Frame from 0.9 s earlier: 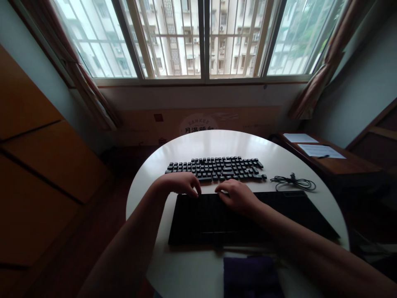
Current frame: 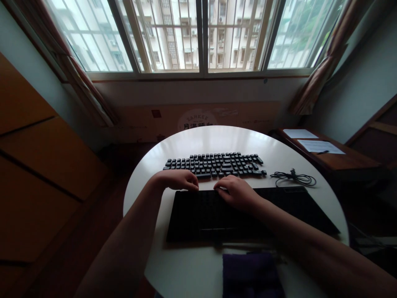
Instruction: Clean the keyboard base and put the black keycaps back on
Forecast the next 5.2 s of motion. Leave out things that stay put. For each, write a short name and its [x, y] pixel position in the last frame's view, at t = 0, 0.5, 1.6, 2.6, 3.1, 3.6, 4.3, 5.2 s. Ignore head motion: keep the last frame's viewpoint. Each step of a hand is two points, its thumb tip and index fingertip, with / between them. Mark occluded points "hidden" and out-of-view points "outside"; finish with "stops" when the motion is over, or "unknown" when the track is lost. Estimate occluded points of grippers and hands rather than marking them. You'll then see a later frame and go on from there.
black keycap: hidden hidden hidden hidden hidden hidden [188, 154] [203, 165]
left hand: [199, 191]/[196, 193] [196, 188]/[188, 192] [198, 182]/[192, 185] [185, 149]/[182, 150] [186, 153]/[186, 153] [189, 155]/[189, 155] [188, 153]/[189, 154] [202, 169]/[202, 166]

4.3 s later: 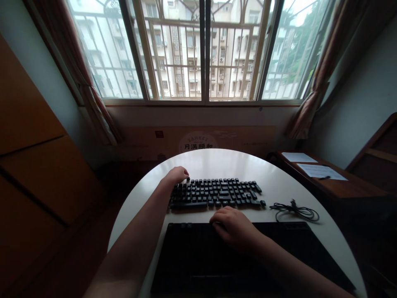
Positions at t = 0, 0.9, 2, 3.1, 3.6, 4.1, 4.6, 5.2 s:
black keycap: [188, 179] [201, 195] [198, 226] hidden [196, 225] stops
left hand: [188, 178]/[188, 179] [199, 200]/[200, 196] [197, 229]/[199, 227] [196, 226]/[202, 219] [190, 172]/[192, 173] [192, 179]/[194, 179] stops

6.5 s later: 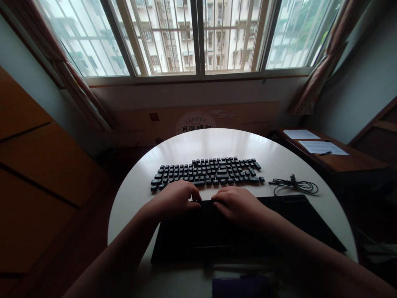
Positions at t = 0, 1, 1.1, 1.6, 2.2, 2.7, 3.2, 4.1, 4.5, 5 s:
left hand: [197, 206]/[201, 204] [200, 200]/[203, 203] [199, 200]/[204, 203] [204, 201]/[205, 204] [206, 200]/[208, 203] [206, 203]/[208, 203] [197, 165]/[195, 173] [189, 158]/[190, 158] [191, 161]/[192, 161] [191, 154]/[191, 154]
right hand: [216, 205]/[211, 203] [218, 213]/[196, 206] [217, 213]/[196, 207] [215, 206]/[204, 212] [215, 209]/[205, 213] [221, 201]/[210, 206] [234, 183]/[226, 188] [229, 190]/[221, 196] stops

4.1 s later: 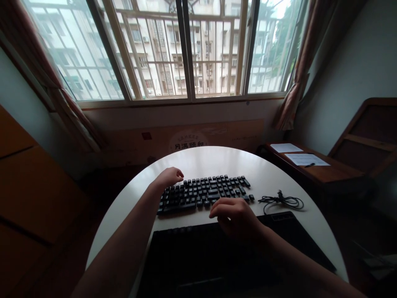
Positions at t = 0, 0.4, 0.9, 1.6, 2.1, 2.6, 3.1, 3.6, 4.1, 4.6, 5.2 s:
black keycap: hidden [185, 182] [183, 175] [203, 221] [201, 227] stops
left hand: [182, 180]/[183, 179] [184, 183]/[185, 182] [183, 175]/[183, 176] [200, 224]/[204, 222] [197, 229]/[201, 228] [198, 229]/[201, 229] [198, 230]/[202, 229] [199, 231]/[201, 230] [199, 228]/[205, 228] [185, 177]/[186, 178] [188, 178]/[191, 178]
right hand: [219, 214]/[212, 222] [220, 214]/[210, 221] [222, 213]/[212, 220] [223, 210]/[219, 217] [221, 213]/[220, 221] [221, 214]/[218, 221] [221, 214]/[218, 221] [219, 218]/[214, 224] [220, 214]/[215, 220] [220, 212]/[216, 219] [220, 217]/[214, 223]

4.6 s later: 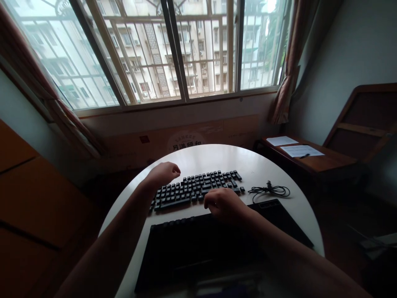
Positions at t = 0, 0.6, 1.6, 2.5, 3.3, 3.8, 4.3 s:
black keycap: hidden [185, 179] [184, 178] [184, 170] [201, 214] [197, 217] [198, 218]
left hand: [179, 176]/[179, 177] [183, 176]/[186, 176] [183, 177]/[185, 176] [185, 174]/[186, 171] [193, 215]/[196, 218] [193, 219]/[198, 220] [195, 220]/[197, 223]
right hand: [210, 205]/[206, 211] [210, 209]/[205, 214] [211, 208]/[204, 214] [215, 196]/[210, 201] [216, 194]/[210, 199] stops

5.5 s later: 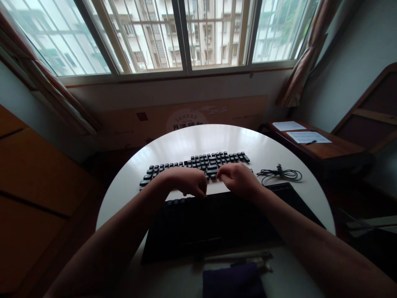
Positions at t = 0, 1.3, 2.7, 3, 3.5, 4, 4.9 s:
left hand: [201, 198]/[200, 201] [202, 194]/[205, 194] [197, 180]/[191, 184] [192, 171]/[180, 180] [196, 178]/[187, 186] [208, 197]/[198, 199] [207, 192]/[198, 197]
right hand: [224, 175]/[217, 180] [223, 175]/[217, 180] [223, 174]/[216, 178] [221, 176]/[215, 180] [210, 193]/[202, 196] [198, 152]/[196, 153] [191, 158]/[190, 158]

